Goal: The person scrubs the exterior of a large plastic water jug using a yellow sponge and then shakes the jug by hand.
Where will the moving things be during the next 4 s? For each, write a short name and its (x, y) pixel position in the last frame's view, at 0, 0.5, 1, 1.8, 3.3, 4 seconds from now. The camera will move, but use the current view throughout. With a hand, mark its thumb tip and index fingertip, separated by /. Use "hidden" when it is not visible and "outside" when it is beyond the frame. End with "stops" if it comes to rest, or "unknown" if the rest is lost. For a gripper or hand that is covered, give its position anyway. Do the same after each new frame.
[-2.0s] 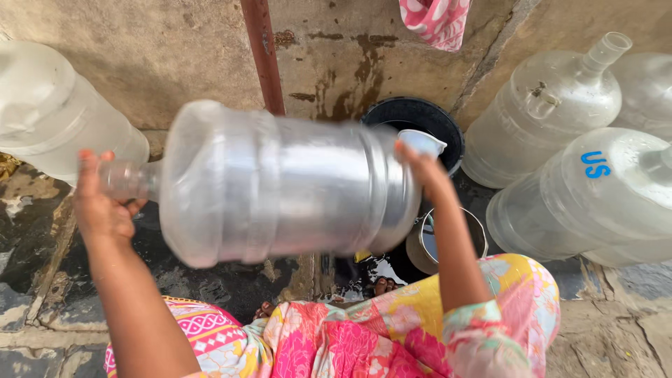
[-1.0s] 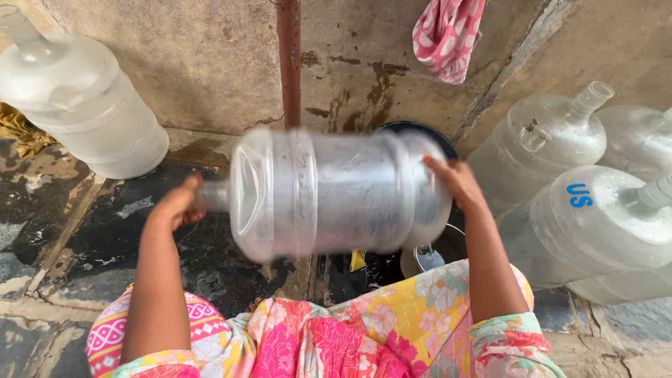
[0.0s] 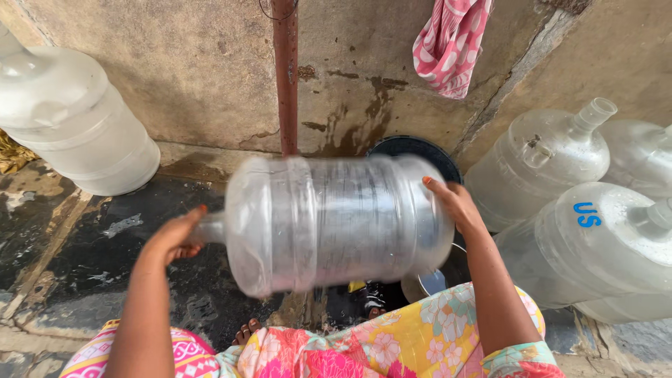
large clear plastic water jug: (332, 222) (326, 144) (321, 207) (313, 223) (323, 213) (320, 145)
left hand: (198, 206)/(201, 224) (146, 175)/(159, 180) (180, 184)/(180, 196) (169, 189)/(180, 221) (197, 195)/(199, 206) (133, 166)/(154, 176)
right hand: (432, 182)/(439, 187) (479, 160)/(455, 142) (420, 177)/(425, 183) (420, 183)/(411, 191) (424, 169)/(421, 178) (481, 164)/(452, 150)

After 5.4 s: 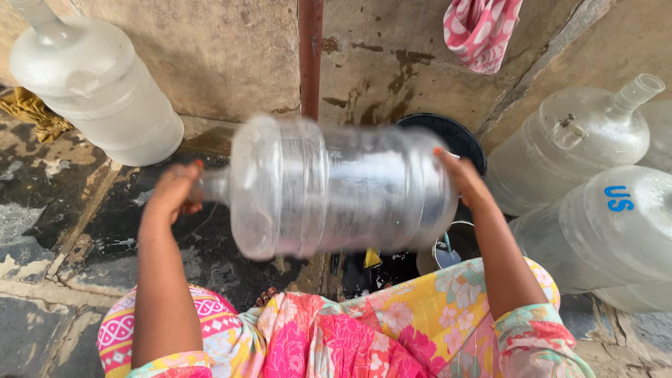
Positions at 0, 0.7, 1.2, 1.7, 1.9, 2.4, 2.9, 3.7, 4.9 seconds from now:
large clear plastic water jug: (336, 189) (336, 156) (327, 113) (336, 151) (324, 208) (345, 133) (327, 210) (327, 134) (331, 211)
left hand: (197, 160)/(196, 175) (164, 150)/(197, 175) (163, 161)/(168, 158) (165, 152)/(197, 177) (185, 163)/(187, 202) (143, 150)/(150, 151) (184, 172)/(190, 211) (156, 154)/(160, 164) (181, 178)/(199, 208)
right hand: (444, 151)/(435, 159) (487, 141)/(453, 138) (486, 149)/(473, 119) (481, 138)/(459, 134) (428, 168)/(427, 179) (497, 143)/(470, 131) (431, 162)/(429, 174) (487, 146)/(455, 133) (436, 164)/(427, 175)

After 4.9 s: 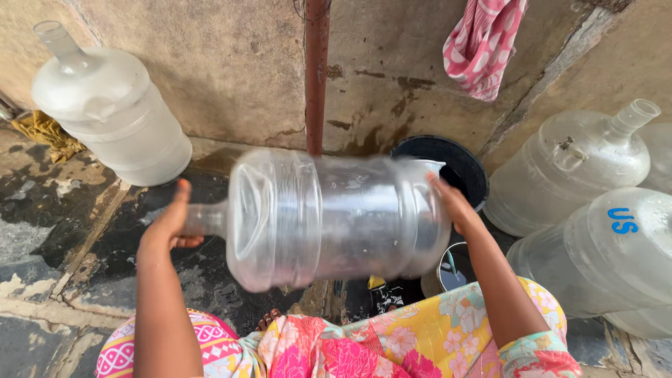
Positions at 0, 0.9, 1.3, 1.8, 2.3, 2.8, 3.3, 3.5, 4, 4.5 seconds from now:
large clear plastic water jug: (332, 219) (335, 166) (333, 174) (325, 137) (315, 145) (338, 219) (365, 135) (335, 144) (345, 139) (330, 155)
left hand: (185, 184)/(202, 215) (180, 170)/(194, 189) (186, 178)/(185, 179) (161, 161)/(156, 165) (173, 164)/(167, 168) (213, 189)/(220, 219) (156, 152)/(161, 156) (168, 156)/(195, 174) (183, 165)/(188, 163) (148, 161)/(177, 173)
right hand: (437, 174)/(428, 184) (480, 156)/(451, 154) (460, 163)/(443, 165) (493, 164)/(485, 145) (524, 164)/(464, 144) (430, 172)/(436, 186) (496, 158)/(477, 132) (494, 155)/(462, 147) (485, 156)/(477, 139) (486, 154)/(449, 147)

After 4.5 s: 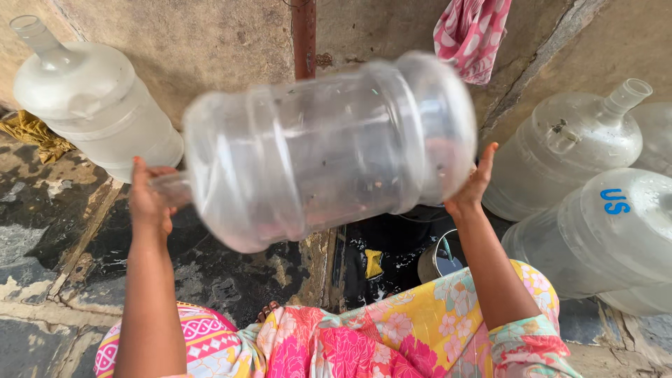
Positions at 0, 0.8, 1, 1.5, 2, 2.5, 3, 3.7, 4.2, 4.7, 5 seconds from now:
large clear plastic water jug: (326, 152) (356, 139) (334, 143) (330, 170) (326, 138) (331, 198) (334, 131) (321, 109) (326, 166) (326, 125) (341, 129)
left hand: (139, 163)/(170, 174) (141, 155)/(161, 161) (147, 159)/(178, 171) (184, 169)/(185, 175) (142, 161)/(163, 170) (194, 181)/(195, 193) (114, 157)/(144, 161) (143, 157)/(140, 147) (175, 166)/(190, 185) (159, 159)/(157, 150) (160, 160)/(165, 168)
right hand: (484, 147)/(446, 141) (514, 142)/(473, 124) (498, 148)/(452, 144) (447, 158)/(444, 158) (490, 149)/(454, 138) (432, 167)/(431, 170) (485, 154)/(463, 138) (498, 142)/(465, 120) (475, 150)/(442, 148) (515, 145)/(463, 137) (527, 153)/(490, 123)

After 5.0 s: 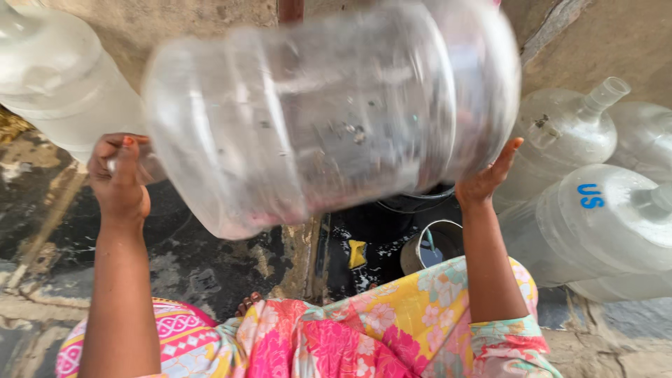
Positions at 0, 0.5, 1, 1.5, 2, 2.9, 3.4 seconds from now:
large clear plastic water jug: (331, 116) (313, 178) (341, 116) (313, 189) (320, 129) (315, 93) (322, 203)
left hand: (136, 146)/(141, 155) (169, 159)/(169, 163) (156, 142)/(164, 149) (168, 164)/(171, 169) (96, 143)/(119, 143) (98, 138)/(112, 131) (192, 173)/(192, 211)
right hand: (518, 143)/(481, 112) (434, 151)/(421, 156) (494, 145)/(484, 125) (420, 157)/(414, 162) (477, 140)/(437, 130) (518, 137)/(475, 119) (428, 153)/(420, 164)

